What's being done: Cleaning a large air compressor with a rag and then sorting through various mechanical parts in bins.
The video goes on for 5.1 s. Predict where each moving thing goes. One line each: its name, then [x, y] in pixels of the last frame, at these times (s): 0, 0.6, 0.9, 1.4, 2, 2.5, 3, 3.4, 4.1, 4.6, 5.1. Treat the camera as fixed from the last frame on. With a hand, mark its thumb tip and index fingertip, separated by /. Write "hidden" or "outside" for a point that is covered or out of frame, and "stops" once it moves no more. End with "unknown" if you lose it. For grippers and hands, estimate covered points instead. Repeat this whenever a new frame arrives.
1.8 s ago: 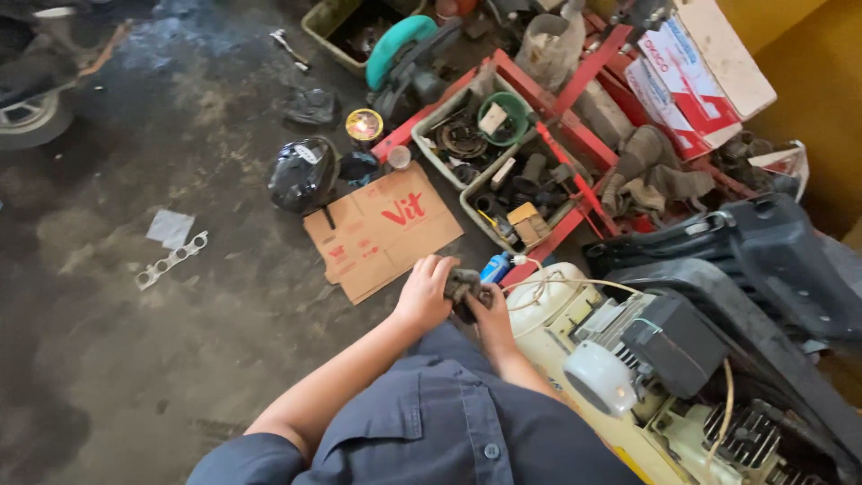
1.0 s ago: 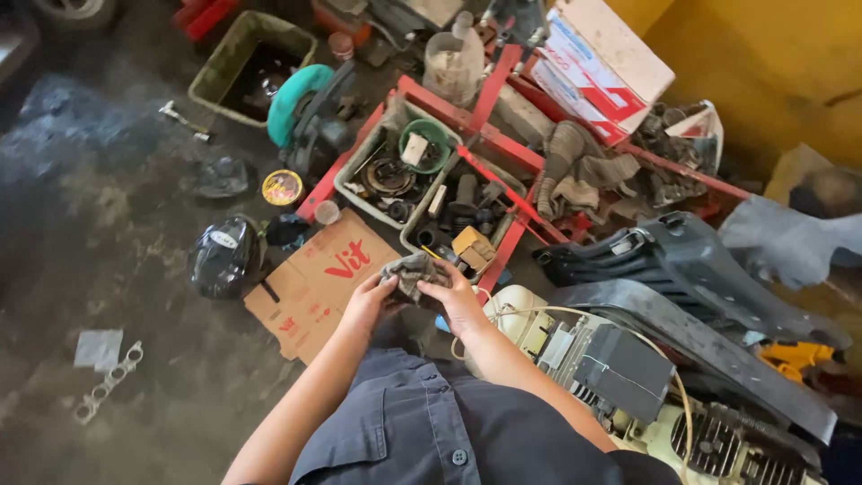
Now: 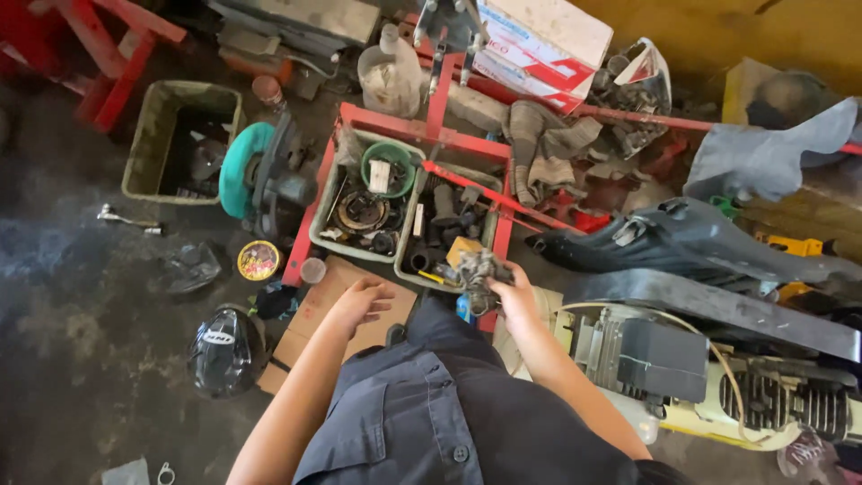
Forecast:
dirty grey rag: [477, 275] [515, 256] [526, 252] [523, 207] [505, 20] [493, 40] [495, 45] outside [506, 56] [516, 53] [505, 27]
grey metal engine stand mounting head: [448, 22] [448, 22] [448, 22] [448, 22] [448, 22] [448, 22] [470, 28] stops
left hand: [383, 285]/[386, 286] [390, 273]/[388, 272] [375, 314]/[377, 305] [406, 234]/[403, 238] [390, 274]/[389, 279] [432, 67]/[427, 36] outside outside outside outside outside
right hand: [488, 282]/[496, 262] [531, 257]/[530, 257] [541, 247]/[538, 244] [537, 194]/[529, 194] [500, 32]/[517, 8] [502, 41]/[504, 34] [503, 43]/[507, 35] [492, 15]/outside [511, 58]/[520, 53] [519, 48]/[531, 45] [505, 26]/[514, 18]

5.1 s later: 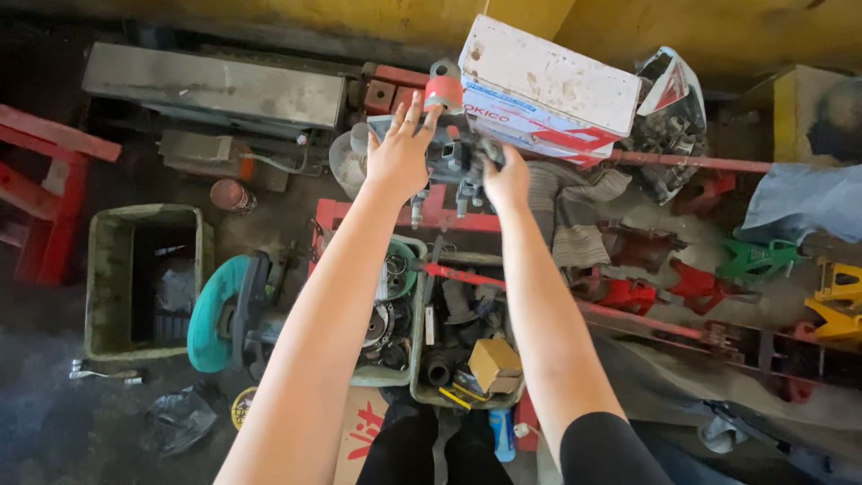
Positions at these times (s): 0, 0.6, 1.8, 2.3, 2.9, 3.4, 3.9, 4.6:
dirty grey rag: [485, 158] [470, 150] [479, 137] [461, 128] [391, 118] [536, 198] [478, 280] [462, 161]
grey metal engine stand mounting head: [439, 154] [438, 152] [438, 154] [438, 155] [459, 136] [440, 153] [441, 153] [433, 148]
left hand: [419, 170]/[437, 107] [411, 172]/[435, 110] [396, 176]/[390, 120] [393, 178]/[387, 121] [401, 169]/[400, 134] [393, 171]/[392, 115] [407, 146]/[419, 103] [408, 128]/[420, 96]
right hand: [483, 157]/[496, 143] [467, 151]/[478, 130] [485, 148]/[482, 131] [484, 155]/[466, 122] [421, 135]/[400, 108] [534, 204]/[541, 189] [485, 282]/[491, 270] [480, 184]/[467, 168]

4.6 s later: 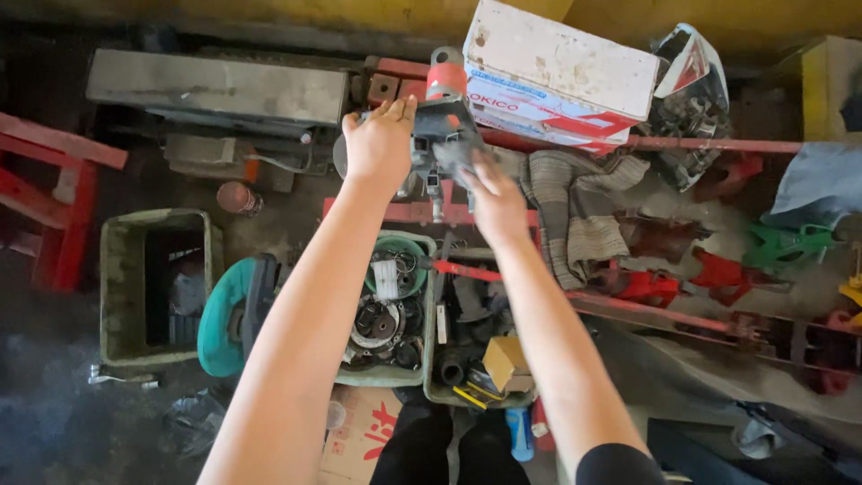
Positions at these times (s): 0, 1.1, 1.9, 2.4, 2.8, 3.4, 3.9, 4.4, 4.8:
dirty grey rag: [459, 159] [436, 166] [436, 160] [438, 161] [437, 215] [426, 147] [404, 222] [385, 190] [368, 223]
grey metal engine stand mounting head: [428, 144] [436, 136] [433, 136] [427, 134] [428, 136] [430, 132] [431, 143] [414, 157] [414, 157]
left hand: [398, 127]/[409, 92] [398, 137]/[409, 92] [399, 135]/[410, 90] [397, 137]/[405, 88] [396, 140]/[405, 92] [397, 136]/[405, 97] [393, 137]/[407, 95] [358, 341]/[349, 308] outside/[333, 471]
right hand: [480, 182]/[465, 166] [433, 172]/[437, 162] [437, 163]/[444, 151] [436, 183]/[436, 153] [440, 220]/[447, 211] [426, 174]/[426, 140] [410, 237]/[402, 213] [401, 213]/[382, 192] [397, 239]/[367, 226]

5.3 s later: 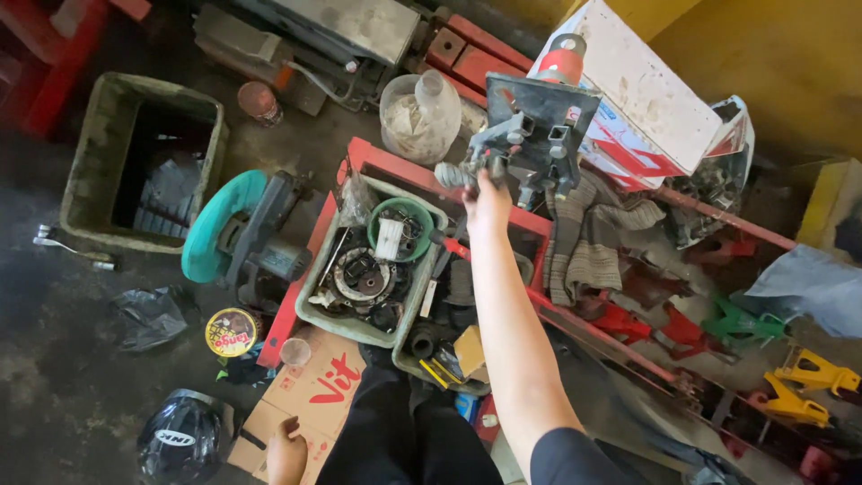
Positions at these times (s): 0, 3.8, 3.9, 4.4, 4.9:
dirty grey rag: [466, 175] [500, 198] [515, 203] [536, 164] [540, 161]
left hand: [297, 432]/[295, 414] [317, 398]/[317, 388] [349, 353]/[348, 341] [498, 171]/[494, 175] [504, 152]/[504, 159]
right hand: [487, 168]/[489, 165] [506, 198]/[506, 195] [520, 202]/[523, 198] [536, 165]/[542, 158] [537, 172]/[549, 154]

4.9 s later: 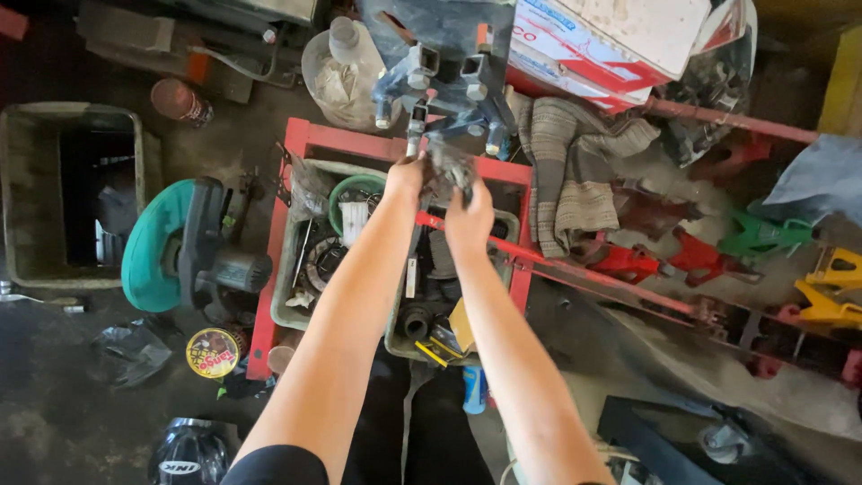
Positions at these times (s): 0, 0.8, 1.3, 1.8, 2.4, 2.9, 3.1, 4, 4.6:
dirty grey rag: [451, 172] [440, 186] [447, 146] [438, 184] [407, 154] [387, 119] [395, 127] [412, 131] [429, 166]
left hand: [424, 150]/[429, 156] [399, 152]/[427, 151] [411, 162]/[407, 164] [396, 162]/[403, 152] [364, 155]/[385, 146] [359, 160]/[394, 153] stops
right hand: [451, 189]/[460, 162] [462, 204]/[455, 181] [444, 156]/[446, 153] [442, 185]/[449, 172] [407, 170]/[414, 149] [383, 143]/[386, 123] [374, 163]/[374, 152] [428, 135]/[427, 123] [436, 171]/[433, 152]

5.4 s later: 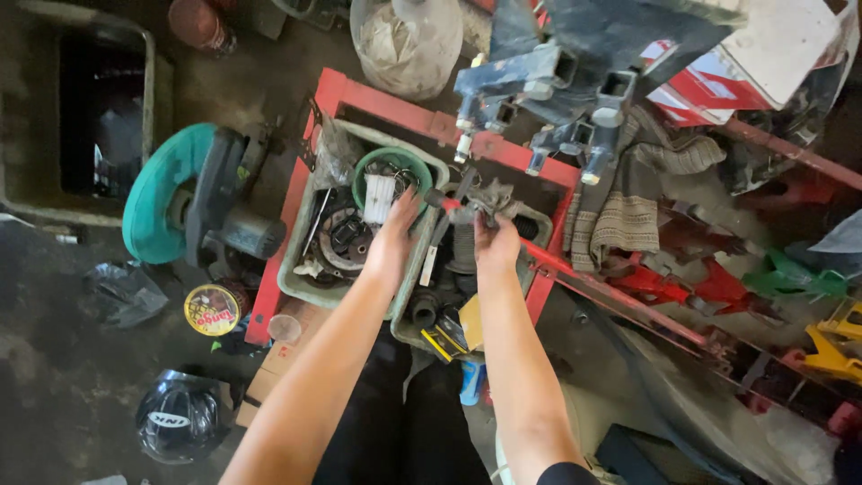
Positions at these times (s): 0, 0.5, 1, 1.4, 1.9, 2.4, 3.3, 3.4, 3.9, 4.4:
dirty grey rag: [488, 203] [516, 144] [522, 156] [507, 152] [472, 233] [508, 431] outside outside outside outside
left hand: [401, 225]/[409, 204] [301, 392]/[325, 379] [289, 432]/[313, 417] [288, 442]/[311, 428] [276, 484]/[300, 465] outside/[301, 469] outside outside outside outside
right hand: [499, 214]/[501, 205] [509, 163]/[521, 142] [518, 174]/[543, 149] [511, 168]/[514, 139] [478, 254]/[477, 236] [514, 428]/[513, 410] outside outside outside outside

